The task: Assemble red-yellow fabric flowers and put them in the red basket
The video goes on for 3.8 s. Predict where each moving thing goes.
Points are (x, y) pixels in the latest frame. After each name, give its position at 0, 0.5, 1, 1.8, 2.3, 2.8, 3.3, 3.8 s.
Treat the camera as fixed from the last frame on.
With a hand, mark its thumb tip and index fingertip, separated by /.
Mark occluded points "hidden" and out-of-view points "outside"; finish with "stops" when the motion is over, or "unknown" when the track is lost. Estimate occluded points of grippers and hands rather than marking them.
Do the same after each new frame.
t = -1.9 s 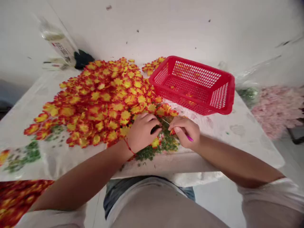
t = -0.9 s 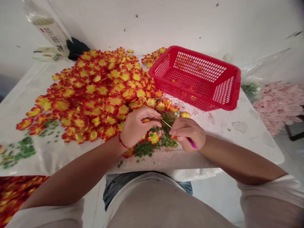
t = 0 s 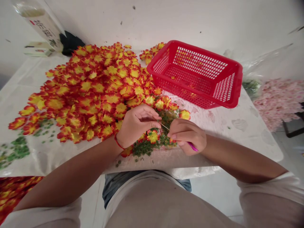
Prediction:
pink-handled needle tool: (188, 142) (187, 141) (190, 132) (174, 119) (172, 115) (173, 117) (176, 119) (231, 76)
red-yellow fabric flower: (173, 140) (171, 138) (173, 129) (168, 123) (165, 119) (165, 121) (165, 121) (214, 68)
left hand: (168, 126)/(157, 118) (169, 127)/(158, 119) (162, 126)/(162, 125) (159, 120)/(162, 124) (157, 118)/(157, 121) (160, 119)/(159, 122) (159, 120)/(159, 124) (147, 109)/(145, 96)
right hand: (177, 143)/(170, 144) (175, 142)/(169, 143) (176, 128)/(177, 123) (171, 114)/(174, 116) (170, 112)/(168, 112) (170, 119)/(171, 121) (169, 119)/(171, 123) (219, 71)/(216, 73)

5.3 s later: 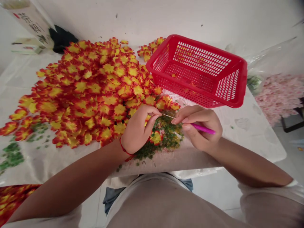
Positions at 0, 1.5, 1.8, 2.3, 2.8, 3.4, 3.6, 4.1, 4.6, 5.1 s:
pink-handled needle tool: (194, 126) (178, 129) (191, 115) (196, 126) (185, 134) (190, 134) (188, 135) (186, 127) (189, 123) (192, 129)
red-yellow fabric flower: (156, 137) (156, 137) (154, 135) (160, 122) (159, 119) (159, 118) (161, 121) (175, 121) (181, 122) (179, 125)
red-yellow fabric petal layer: hidden hidden hidden hidden hidden hidden hidden (144, 120) (151, 118) (152, 113)
left hand: (156, 115)/(159, 114) (164, 127)/(161, 127) (159, 132)/(163, 130) (159, 118)/(159, 117) (156, 116)/(152, 114) (156, 117)/(153, 118) (157, 120)/(157, 125) (144, 117)/(150, 115) (144, 122)/(152, 114) (150, 112)/(150, 107)
right hand: (181, 126)/(183, 125) (165, 132)/(166, 132) (179, 114)/(181, 111) (184, 125)/(182, 122) (174, 136)/(171, 131) (177, 130)/(173, 129) (172, 130)/(168, 124) (183, 121)/(175, 117) (187, 119)/(183, 116) (182, 125)/(180, 120)

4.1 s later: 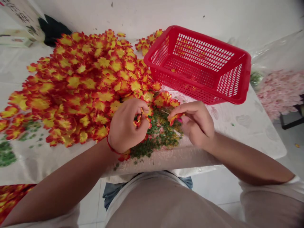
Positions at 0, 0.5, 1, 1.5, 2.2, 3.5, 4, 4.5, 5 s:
pink-handled needle tool: (186, 125) (189, 120) (192, 126) (198, 134) (199, 137) (184, 136) (179, 126) (187, 122) (197, 127)
red-yellow fabric flower: (174, 118) (181, 119) (178, 123) (178, 126) (180, 128) (168, 127) (166, 126) (180, 121) (188, 127)
red-yellow fabric petal layer: (142, 118) (149, 115) (150, 110) (152, 109) (154, 113) (165, 123) hidden hidden hidden
left hand: (142, 115)/(148, 112) (142, 120)/(150, 111) (149, 109)/(148, 103) (151, 109)/(153, 108) (150, 113)/(155, 111) (158, 122)/(164, 125) (158, 124)/(165, 126) (150, 120)/(156, 121) (155, 119)/(154, 121)
right hand: (183, 118)/(175, 114) (187, 116)/(183, 113) (182, 122)/(180, 117) (180, 129)/(177, 124) (182, 132)/(177, 129) (168, 133)/(163, 124) (173, 125)/(163, 116) (186, 117)/(176, 114) (195, 125)/(186, 123)

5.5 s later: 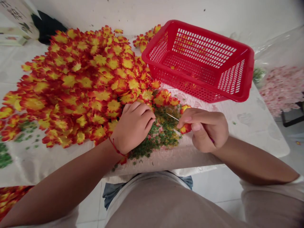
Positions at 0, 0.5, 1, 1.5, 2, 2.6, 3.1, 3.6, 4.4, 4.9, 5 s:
pink-handled needle tool: (197, 129) (201, 134) (196, 135) (192, 129) (175, 122) (174, 119) (174, 120) (172, 118) (181, 115) (249, 55) (250, 53)
red-yellow fabric flower: (185, 128) (182, 133) (175, 133) (172, 130) (168, 122) (166, 120) (166, 122) (163, 121) (162, 112) (221, 50) (223, 47)
left hand: (154, 118)/(153, 119) (154, 117)/(158, 115) (159, 122)/(164, 114) (159, 124)/(162, 126) (157, 122)/(160, 125) (155, 120)/(156, 124) (156, 121)/(156, 127) (156, 121)/(155, 126) (147, 112)/(156, 107) (120, 93)/(126, 91) (125, 96)/(133, 93)
right hand: (191, 127)/(182, 125) (187, 135)/(178, 134) (179, 134)/(170, 133) (176, 127)/(176, 120) (171, 124)/(181, 112) (169, 120)/(176, 123) (170, 119)/(175, 124) (171, 115)/(171, 125) (172, 113)/(165, 118) (230, 61)/(231, 55) (231, 59)/(231, 52)

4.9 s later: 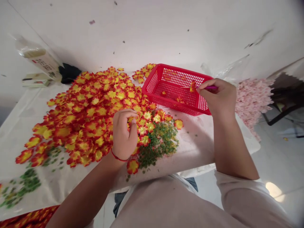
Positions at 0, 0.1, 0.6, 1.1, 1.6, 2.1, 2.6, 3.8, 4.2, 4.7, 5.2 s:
pink-handled needle tool: (209, 88) (209, 87) (207, 84) (177, 123) (170, 118) (170, 117) (175, 125) (175, 126) (164, 132) (169, 125) (172, 122)
red-yellow fabric flower: (193, 86) (193, 85) (177, 97) stops
left hand: (134, 119)/(138, 117) (136, 119)/(141, 117) (149, 128)/(152, 129) (157, 132)/(158, 132) (160, 131)/(162, 129) (160, 132)/(160, 134) (158, 129)/(157, 129) (158, 130)/(150, 127) (162, 133)/(155, 129) (152, 124)/(153, 125) (157, 128)/(157, 128)
right hand: (200, 91)/(199, 88) (200, 90)/(199, 87) (203, 88)/(205, 80) (170, 124)/(168, 119) (168, 119)/(166, 116) (167, 120)/(167, 116) (168, 128)/(173, 121) (169, 131)/(174, 123) (159, 136)/(162, 132) (163, 129)/(168, 125) (166, 123)/(171, 122)

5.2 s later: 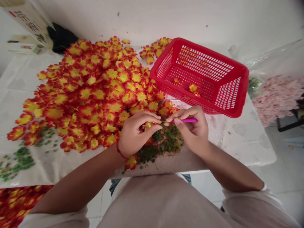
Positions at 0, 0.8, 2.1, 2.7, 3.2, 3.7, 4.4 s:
pink-handled needle tool: (183, 121) (190, 115) (184, 136) (180, 136) (181, 125) (187, 122) (184, 130)
red-yellow fabric flower: hidden (155, 110) (161, 123) (164, 128) (173, 122) (174, 118) (174, 129)
red-yellow fabric petal layer: hidden hidden hidden hidden (150, 120) (152, 114) (156, 116)
left hand: (162, 124)/(162, 125) (152, 116)/(158, 109) (158, 123)/(158, 118) (161, 129)/(160, 125) (152, 118)/(155, 114) (150, 116)/(154, 106) (152, 114)/(153, 113)
right hand: (175, 120)/(182, 120) (175, 116)/(190, 105) (169, 133)/(161, 130) (170, 130)/(158, 119) (179, 119)/(167, 114) (179, 114)/(171, 114) (185, 131)/(174, 124)

